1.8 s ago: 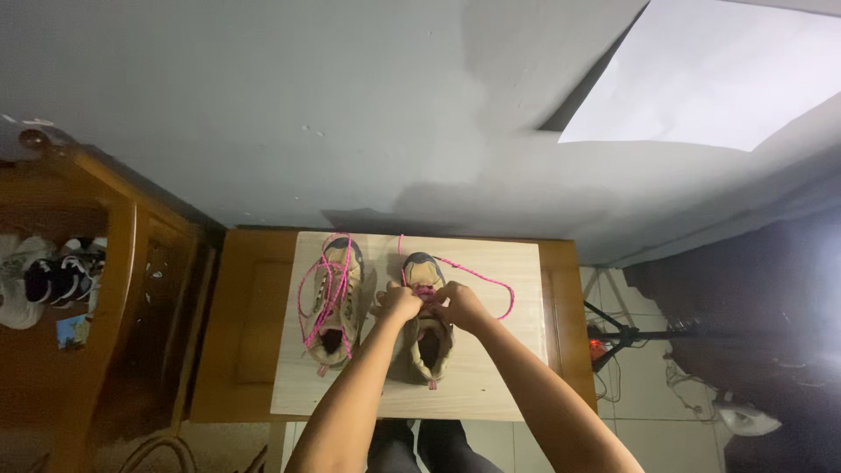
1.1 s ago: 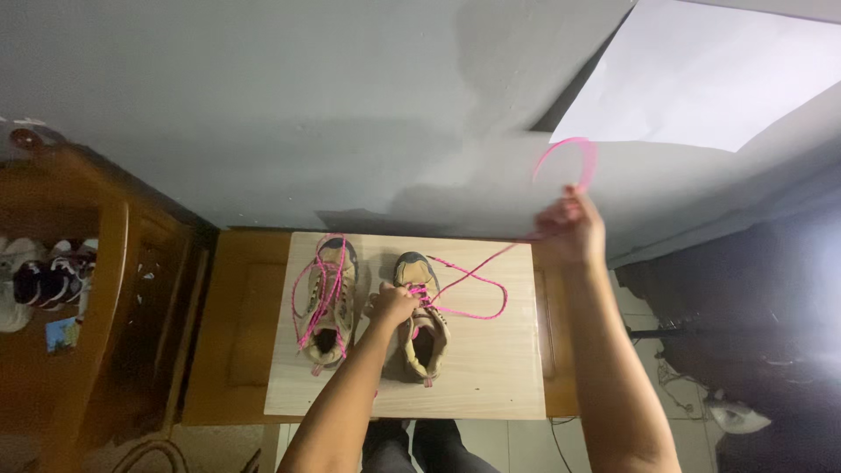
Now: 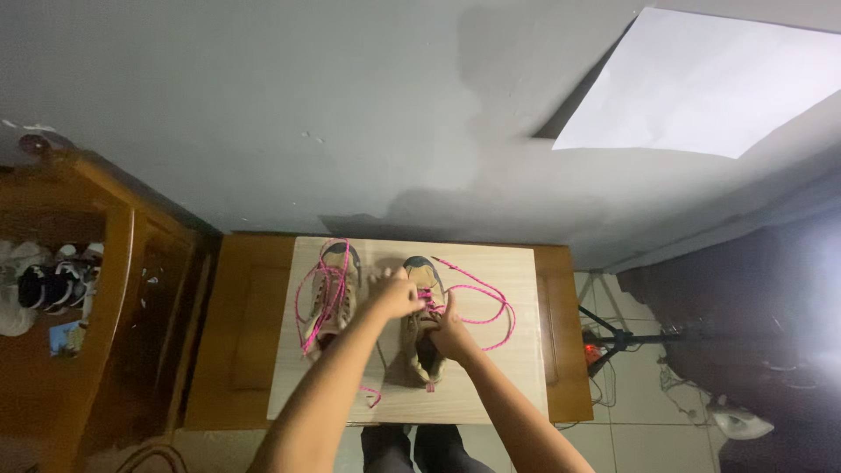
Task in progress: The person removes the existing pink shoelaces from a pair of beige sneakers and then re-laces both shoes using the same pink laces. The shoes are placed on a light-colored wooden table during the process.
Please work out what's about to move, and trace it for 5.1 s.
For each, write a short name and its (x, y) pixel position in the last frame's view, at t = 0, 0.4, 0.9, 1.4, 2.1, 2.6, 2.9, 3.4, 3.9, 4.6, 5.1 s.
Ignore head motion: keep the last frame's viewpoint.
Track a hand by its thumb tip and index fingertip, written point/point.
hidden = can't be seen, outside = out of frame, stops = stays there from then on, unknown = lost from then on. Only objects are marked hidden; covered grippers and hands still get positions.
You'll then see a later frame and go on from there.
beige sneaker: (423, 321) (426, 317) (425, 319) (425, 326) (424, 328) (425, 327) (426, 326) (427, 324) (429, 322) (439, 313) (499, 312)
pink shoelace: (455, 301) (428, 295) (393, 291) (428, 299) (434, 301) (434, 303) (431, 301) (440, 299) (432, 298) (451, 283) (488, 289)
left hand: (411, 299)/(408, 300) (371, 241)/(369, 253) (336, 201)/(335, 213) (412, 297)/(407, 282) (416, 304)/(427, 298) (423, 300)/(419, 298) (414, 289)/(413, 289) (434, 301)/(431, 299) (421, 288)/(424, 273) (413, 257)/(405, 249) (518, 371)/(471, 323)
right hand: (434, 331)/(457, 290) (438, 332)/(463, 291) (440, 325)/(455, 294) (430, 308)/(435, 303) (432, 318)/(452, 314) (437, 329)/(458, 315) (440, 333)/(459, 316) (441, 334)/(457, 317) (440, 335)/(458, 317) (468, 336)/(460, 328) (495, 320)/(475, 305)

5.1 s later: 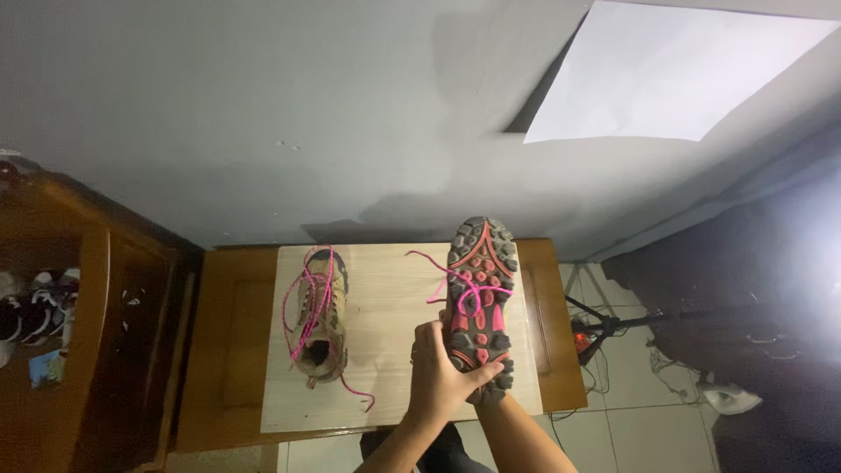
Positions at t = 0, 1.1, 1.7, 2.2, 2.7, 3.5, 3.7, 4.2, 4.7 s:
beige sneaker: (480, 309) (448, 276) (439, 292) (438, 291) (438, 291) (439, 288) (438, 289) (433, 268) (427, 299)
beige sneaker: (321, 315) (320, 307) (308, 328) (316, 311) (316, 309) (317, 301) (344, 305) (355, 307) (356, 307)
pink shoelace: (467, 286) (455, 247) (439, 262) (439, 262) (439, 262) (439, 262) (439, 262) (436, 239) (422, 270)
left hand: (499, 365)/(450, 321) (346, 346)/(313, 332) (262, 340)/(272, 327) (279, 344)/(309, 320) (270, 344)/(302, 313) (302, 286)/(296, 280) (339, 294)/(335, 293) (374, 337)/(368, 328) (393, 314)/(381, 303)
right hand: (477, 317)/(457, 304) (472, 283)/(479, 288) (459, 297)/(468, 298) (462, 312)/(462, 304) (486, 343)/(479, 332) (450, 302)/(455, 307) (458, 304)/(455, 304) (451, 285)/(450, 287) (443, 312)/(447, 317)

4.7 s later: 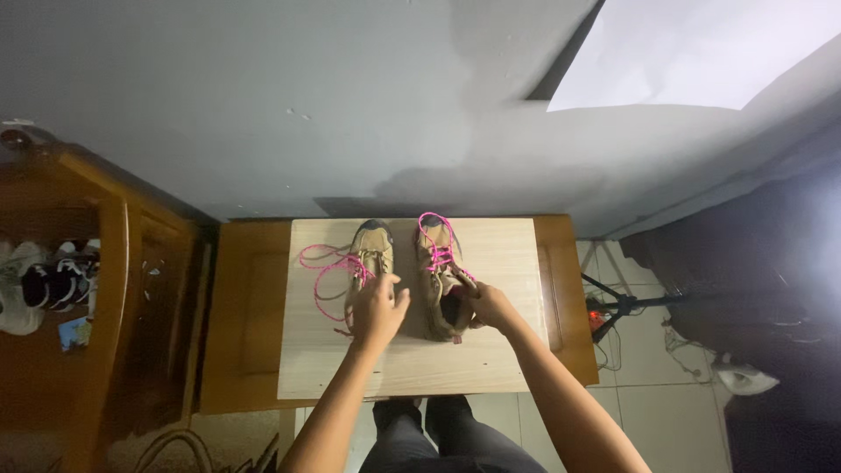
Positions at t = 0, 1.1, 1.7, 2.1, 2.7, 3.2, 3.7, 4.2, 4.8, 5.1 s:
beige sneaker: (443, 279) (534, 292) (455, 387) (586, 289) (444, 355) (607, 265) (441, 298) (440, 300) (443, 302) (448, 299)
pink shoelace: (439, 250) (526, 267) (438, 350) (575, 271) (431, 332) (608, 232) (445, 269) (447, 266) (462, 260) (467, 259)
left hand: (409, 292)/(397, 281) (355, 272)/(349, 260) (381, 280)/(376, 272) (380, 282)/(375, 272) (382, 289)/(377, 280) (383, 299)/(383, 283) (425, 295)/(414, 283) (438, 287)/(420, 281) (453, 267)/(445, 265) (458, 267)/(456, 269)
right hand: (459, 292)/(462, 298) (552, 328)/(555, 330) (490, 388)/(493, 381) (590, 338)/(607, 336) (479, 370)/(486, 362) (620, 306)/(637, 303) (465, 316)/(462, 312) (468, 285)/(477, 285) (453, 302)/(469, 308) (454, 299)/(470, 305)

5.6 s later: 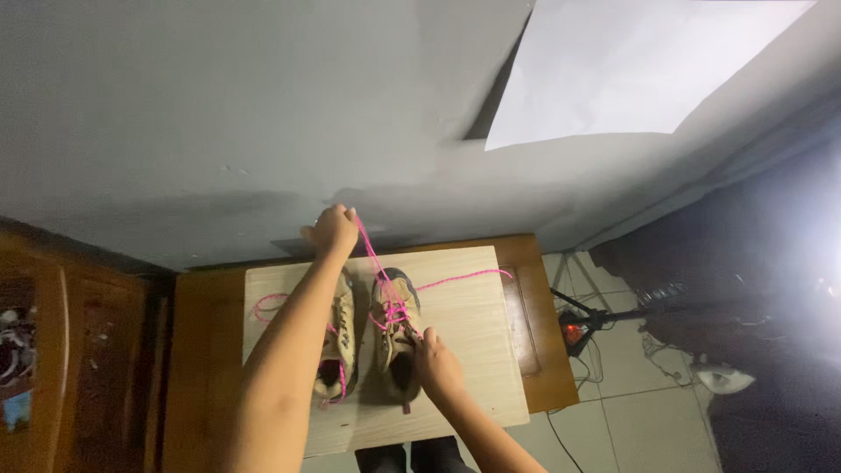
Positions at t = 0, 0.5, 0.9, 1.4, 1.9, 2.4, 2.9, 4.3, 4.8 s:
pink shoelace: (392, 298) (395, 285) (393, 300) (408, 287) stops
left hand: (359, 211)/(344, 213) (409, 300)/(398, 294) (380, 246)/(368, 251) (404, 305)/(405, 300) (402, 298)/(404, 284) (405, 298)/(397, 302) (412, 296)/(406, 304) (400, 288)/(397, 294) (410, 309)/(399, 309)
right hand: (418, 348)/(428, 344) (416, 351)/(424, 345) (415, 353)/(424, 348) (413, 331)/(421, 340) (411, 330)/(414, 332) (423, 332)/(423, 336) (420, 328)/(421, 335) (417, 325)/(420, 331) (407, 325)/(416, 332)

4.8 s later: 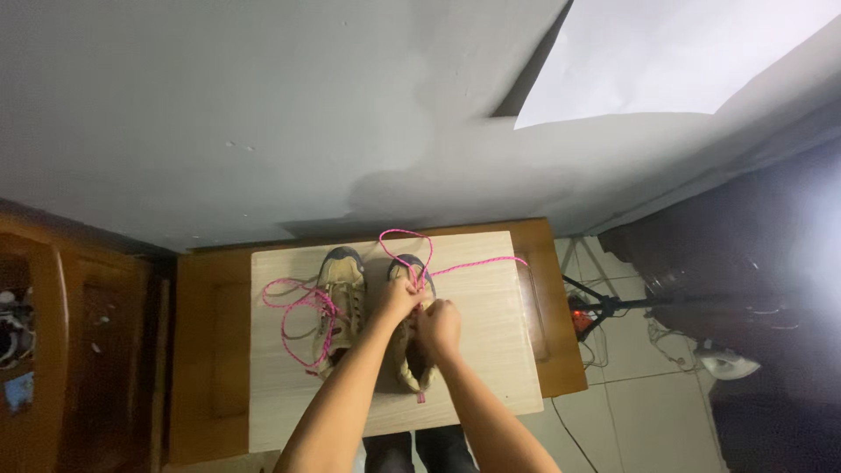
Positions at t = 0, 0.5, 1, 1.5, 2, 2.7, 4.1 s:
pink shoelace: (419, 276) (420, 275) (420, 276) (423, 278) (421, 276) (424, 280) (439, 278)
left hand: (424, 295)/(412, 294) (422, 293)/(414, 294) (424, 298)/(413, 298) (424, 305)/(417, 305) (422, 302)/(416, 304) (433, 329)/(423, 324) (437, 305)/(426, 297)
right hand: (422, 311)/(431, 318) (423, 323)/(435, 323) (436, 316)/(436, 324) (428, 316)/(438, 328) (432, 318)/(434, 324) (433, 308)/(430, 312) (437, 330)/(437, 337)

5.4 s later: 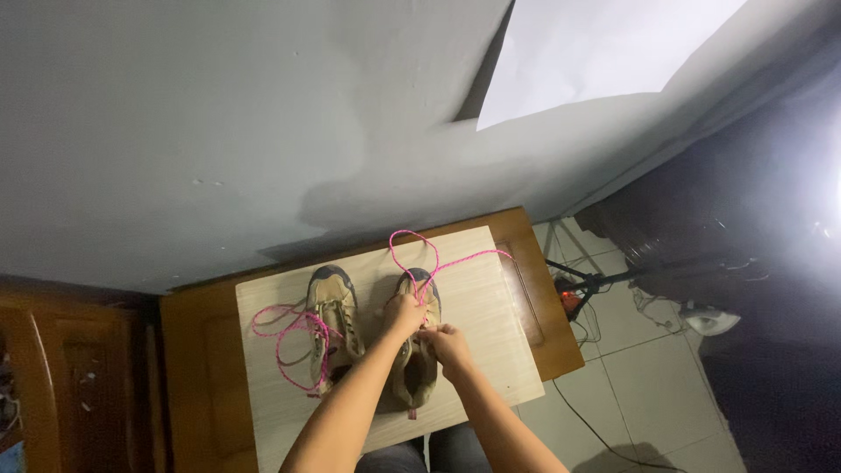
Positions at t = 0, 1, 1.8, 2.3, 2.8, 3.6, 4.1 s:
beige sneaker: (415, 340) (414, 348) (414, 351) (415, 346) (412, 340) (412, 315) (416, 313)
left hand: (426, 306)/(419, 310) (431, 355)/(417, 339) (418, 358)/(384, 318) (407, 347)/(380, 317) (408, 327)/(387, 328) (401, 315)/(374, 300) (407, 320)/(387, 297)
right hand: (423, 332)/(427, 332) (460, 306)/(459, 311) (412, 337)/(404, 325) (413, 332)/(403, 324) (446, 298)/(441, 284) (417, 294)/(420, 292) (507, 280)/(510, 270)

